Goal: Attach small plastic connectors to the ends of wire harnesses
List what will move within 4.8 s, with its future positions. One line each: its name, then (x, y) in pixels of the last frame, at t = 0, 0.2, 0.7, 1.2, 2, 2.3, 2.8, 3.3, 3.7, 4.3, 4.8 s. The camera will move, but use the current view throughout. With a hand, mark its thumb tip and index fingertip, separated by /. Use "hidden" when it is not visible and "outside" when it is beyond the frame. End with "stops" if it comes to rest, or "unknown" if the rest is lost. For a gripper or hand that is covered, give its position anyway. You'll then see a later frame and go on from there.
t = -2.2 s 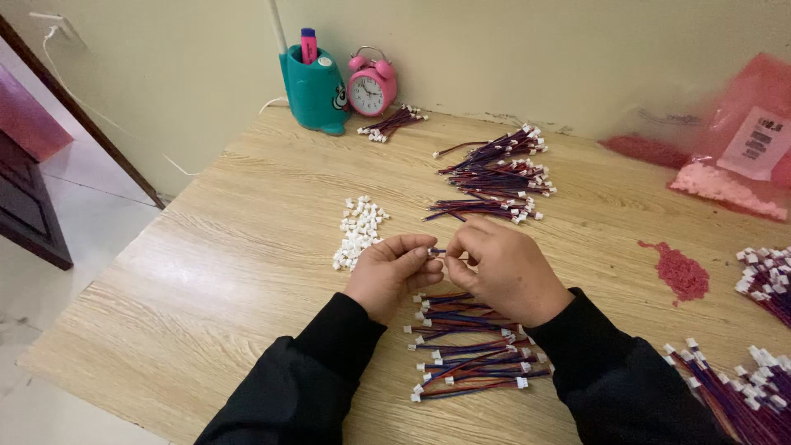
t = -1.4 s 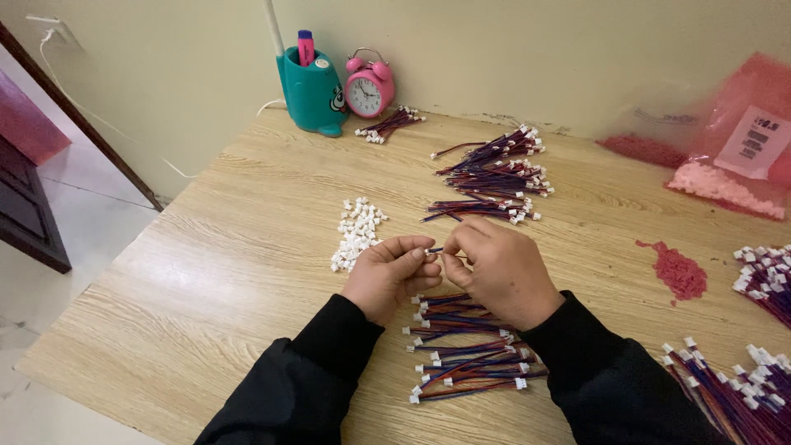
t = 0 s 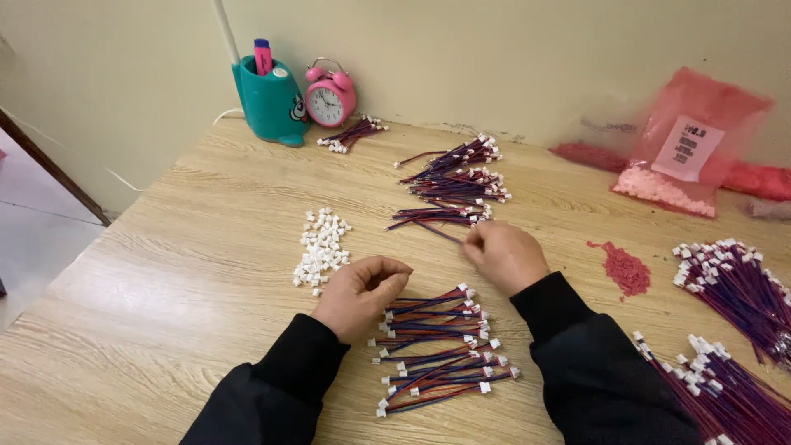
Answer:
red and blue wire harness: (445, 235) (469, 216) (415, 256) (415, 256) (424, 244) (426, 243) (419, 259) (412, 262) (423, 243) (408, 272) (404, 259)
left hand: (402, 278)/(409, 270) (395, 267)/(398, 254) (407, 267)/(410, 255) (400, 263)/(396, 246) (389, 261)/(393, 263) (390, 262)/(393, 263) (401, 264)/(397, 249) (403, 271)/(407, 273) (388, 262)/(392, 266) (401, 274)/(403, 273) (395, 260)/(397, 260)
right hand: (464, 250)/(467, 245) (472, 216)/(469, 207) (420, 259)/(405, 252) (434, 245)/(419, 238) (463, 229)/(456, 207) (460, 226)/(456, 208) (437, 246)/(426, 227) (416, 264)/(401, 249) (459, 227)/(457, 206) (411, 271)/(410, 274) (416, 257)/(413, 260)

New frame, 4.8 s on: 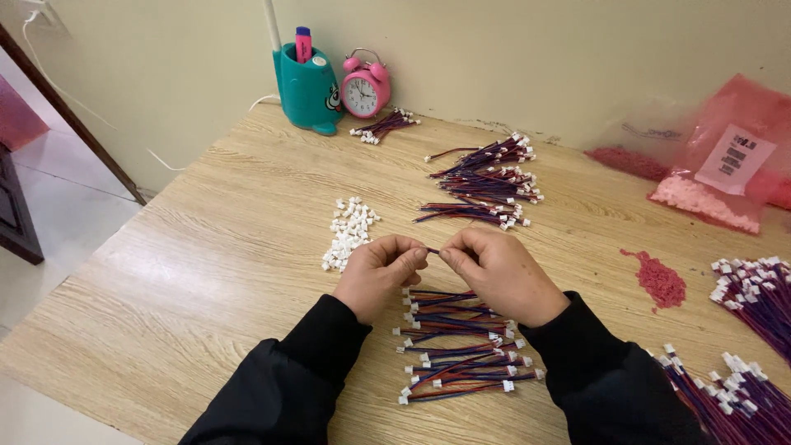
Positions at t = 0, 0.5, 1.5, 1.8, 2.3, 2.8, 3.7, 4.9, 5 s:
left hand: (423, 251)/(425, 252) (423, 248)/(423, 248) (420, 246)/(424, 245) (376, 231)/(378, 212) (372, 275)/(366, 263) (370, 268)/(369, 263) (413, 255)/(420, 245) (418, 260)/(420, 258) (419, 260)/(420, 264)
right hand: (447, 249)/(443, 252) (446, 249)/(443, 257) (436, 247)/(431, 249) (441, 254)/(441, 256) (436, 258)/(437, 266) (434, 263)/(434, 270) (440, 258)/(441, 266) (439, 264)/(438, 267) (436, 263)/(442, 274)

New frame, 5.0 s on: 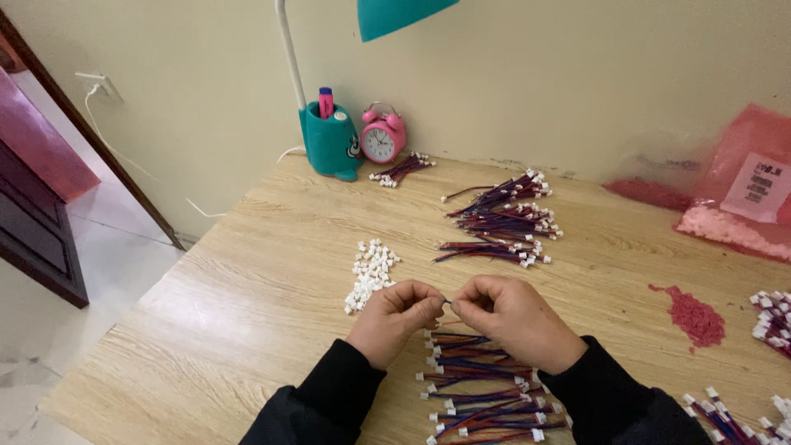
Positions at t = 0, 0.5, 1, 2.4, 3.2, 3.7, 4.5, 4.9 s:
left hand: (439, 301)/(440, 305) (438, 300)/(439, 303) (427, 295)/(433, 289) (434, 301)/(439, 293) stops

